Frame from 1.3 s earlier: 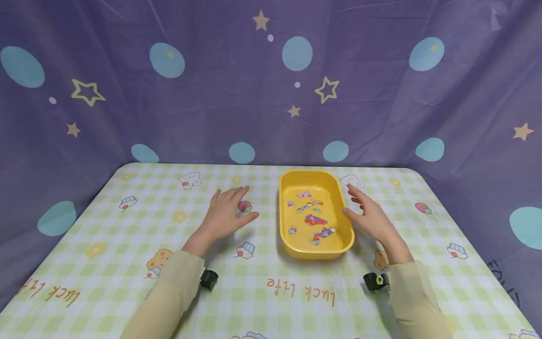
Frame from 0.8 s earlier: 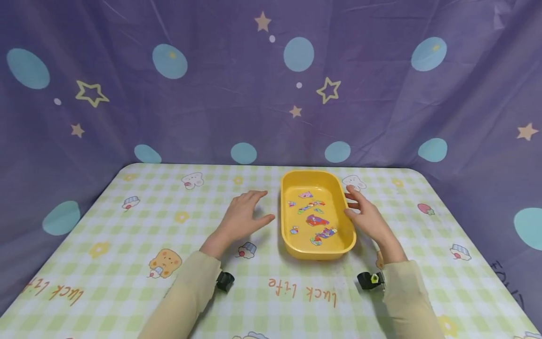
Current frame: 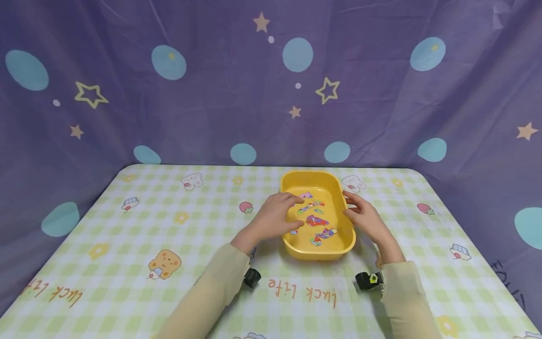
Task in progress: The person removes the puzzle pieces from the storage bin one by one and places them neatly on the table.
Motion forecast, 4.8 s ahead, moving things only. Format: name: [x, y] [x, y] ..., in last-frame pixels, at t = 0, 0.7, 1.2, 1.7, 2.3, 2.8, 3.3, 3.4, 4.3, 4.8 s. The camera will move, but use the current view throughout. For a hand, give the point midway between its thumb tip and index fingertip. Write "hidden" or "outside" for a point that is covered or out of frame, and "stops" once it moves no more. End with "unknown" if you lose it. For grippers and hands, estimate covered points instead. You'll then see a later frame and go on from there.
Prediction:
red and purple puzzle piece: [316, 221] [316, 221] [318, 221] [319, 224] [318, 221] [320, 214] [309, 202] [304, 199] [269, 186] [263, 194]
left hand: [297, 212] [312, 217] [311, 224] [308, 226] [308, 221] [313, 216] [300, 204] [295, 201] [262, 188] [257, 195]

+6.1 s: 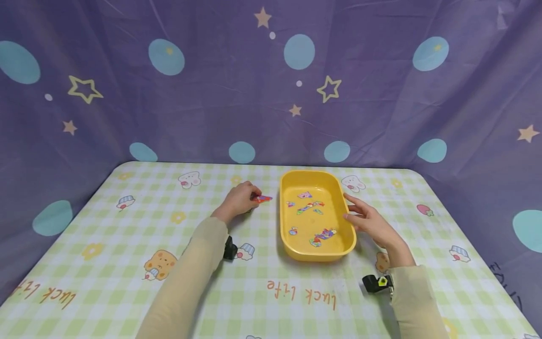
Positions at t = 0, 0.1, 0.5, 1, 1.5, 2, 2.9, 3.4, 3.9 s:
left hand: [254, 200] [254, 198] [258, 192] [277, 190] [302, 209] [318, 224] [320, 236] [318, 233] [317, 224]

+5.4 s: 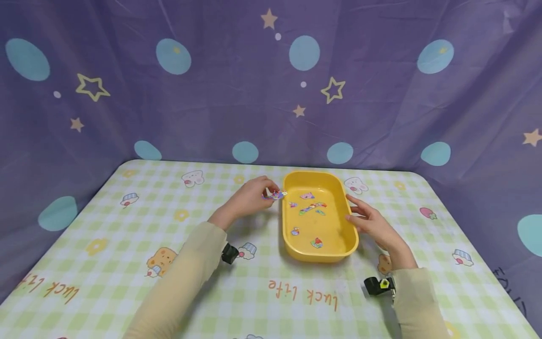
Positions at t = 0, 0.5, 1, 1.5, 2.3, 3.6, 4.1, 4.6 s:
purple multicolored puzzle piece: [277, 196] [258, 195] [250, 197] [246, 197] stops
left hand: [269, 196] [252, 197] [240, 198] [237, 197] [237, 197] [299, 213] [315, 238] [312, 246]

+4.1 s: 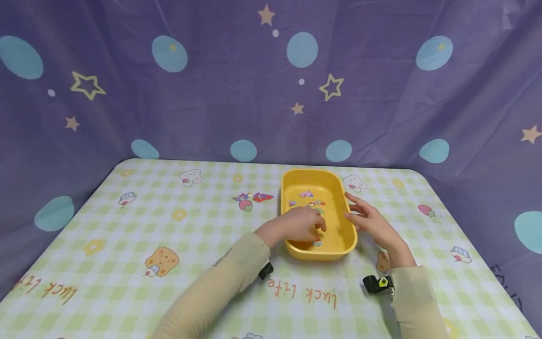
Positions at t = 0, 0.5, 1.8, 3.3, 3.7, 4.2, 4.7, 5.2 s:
small red and teal puzzle piece: [317, 242] [317, 242] [312, 240] [311, 220] [295, 205] [283, 198] [270, 194] [253, 193]
left hand: [314, 236] [311, 245] [304, 243] [304, 225] [291, 209] [278, 201] [266, 195] [247, 193]

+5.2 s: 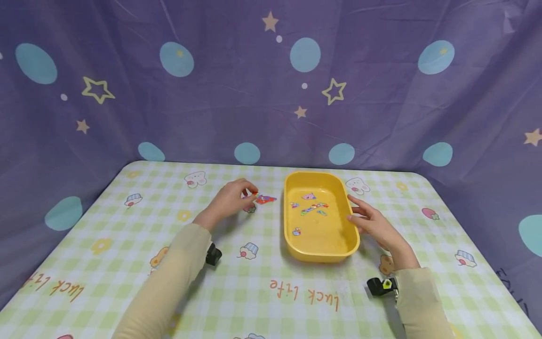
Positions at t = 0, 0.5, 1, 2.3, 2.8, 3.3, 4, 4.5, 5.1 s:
small red and teal puzzle piece: [256, 195] [241, 193] [229, 195] hidden hidden [227, 196] stops
left hand: [251, 195] [236, 193] [224, 197] [233, 187] [254, 188] [280, 196] [301, 224] [293, 228] [293, 228]

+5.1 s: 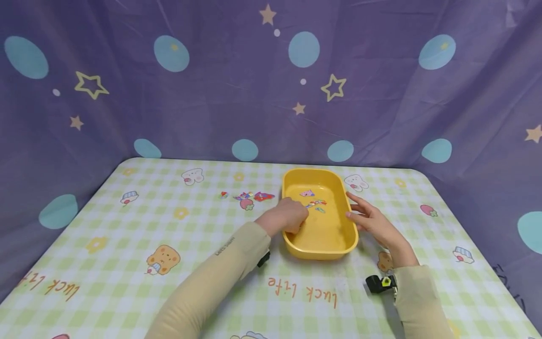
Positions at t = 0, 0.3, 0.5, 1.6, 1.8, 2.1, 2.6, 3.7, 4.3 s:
small pink and blue puzzle piece: hidden hidden [303, 223] [295, 201] [288, 197] [277, 192] [256, 192] [217, 193] [212, 194]
left hand: [290, 227] [293, 227] [296, 225] [291, 201] [284, 196] [271, 192] [251, 191] [213, 193] [208, 195]

